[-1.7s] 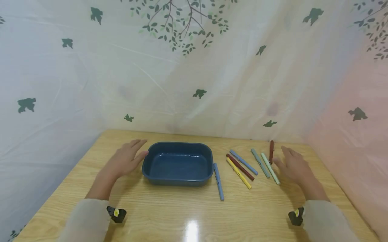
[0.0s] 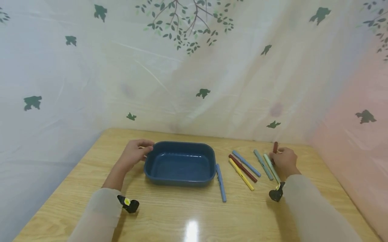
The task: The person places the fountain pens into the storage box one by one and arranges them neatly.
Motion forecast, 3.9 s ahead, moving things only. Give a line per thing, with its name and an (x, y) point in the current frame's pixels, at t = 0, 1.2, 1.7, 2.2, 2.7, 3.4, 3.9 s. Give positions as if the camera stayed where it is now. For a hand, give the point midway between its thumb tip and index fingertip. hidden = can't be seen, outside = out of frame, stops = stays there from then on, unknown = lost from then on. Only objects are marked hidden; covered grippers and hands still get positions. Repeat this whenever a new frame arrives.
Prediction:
dark red fountain pen: (275, 151) (276, 148) (268, 142) (253, 138) (234, 136) (211, 136) (193, 140)
right hand: (275, 152) (276, 146) (269, 140) (254, 135) (235, 134) (211, 135) (192, 141)

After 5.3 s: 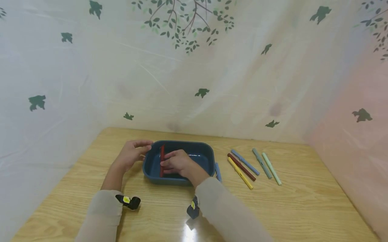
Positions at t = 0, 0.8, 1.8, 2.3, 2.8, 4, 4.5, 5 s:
right hand: (162, 161) (160, 166) (164, 164) (172, 152) (190, 141) (247, 144) (265, 155) (271, 162)

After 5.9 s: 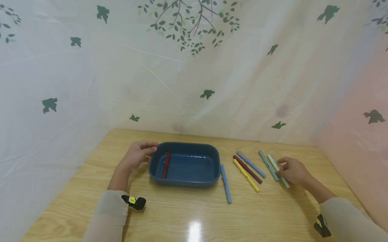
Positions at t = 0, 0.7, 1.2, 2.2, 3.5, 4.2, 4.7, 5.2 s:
pale mint fountain pen: (278, 171) (282, 166) (277, 155) (241, 143) (209, 142) (193, 149) (182, 158) (176, 164)
right hand: (278, 167) (280, 163) (276, 151) (240, 140) (209, 139) (192, 147) (182, 155) (178, 162)

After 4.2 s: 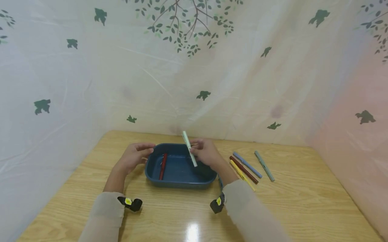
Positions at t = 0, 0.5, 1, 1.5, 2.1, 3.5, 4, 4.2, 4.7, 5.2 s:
pale mint fountain pen: (190, 149) (179, 157) (173, 164) (170, 166) (167, 166) stops
right hand: (189, 147) (179, 155) (175, 163) (171, 166) (169, 167) (169, 163) (173, 153) (177, 148) (193, 142) (211, 140)

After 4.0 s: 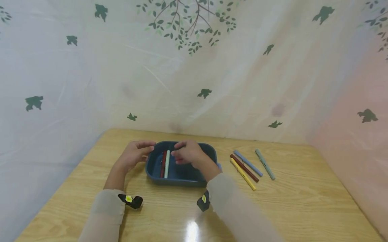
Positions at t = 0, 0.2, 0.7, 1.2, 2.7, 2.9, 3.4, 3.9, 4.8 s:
right hand: (174, 151) (178, 146) (194, 140) (212, 138) (254, 151) (259, 153) (265, 157) (266, 161) (265, 164)

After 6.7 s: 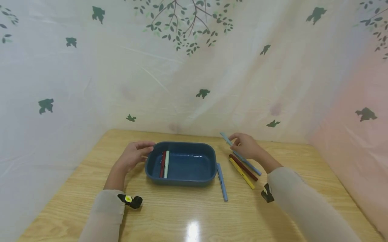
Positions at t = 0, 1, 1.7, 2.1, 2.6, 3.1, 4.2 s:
gray-green fountain pen: (232, 145) (211, 141) (196, 144) (190, 149) (181, 156) (177, 160) (177, 165)
right hand: (231, 143) (210, 140) (194, 143) (188, 148) (180, 156) (176, 160) (176, 163)

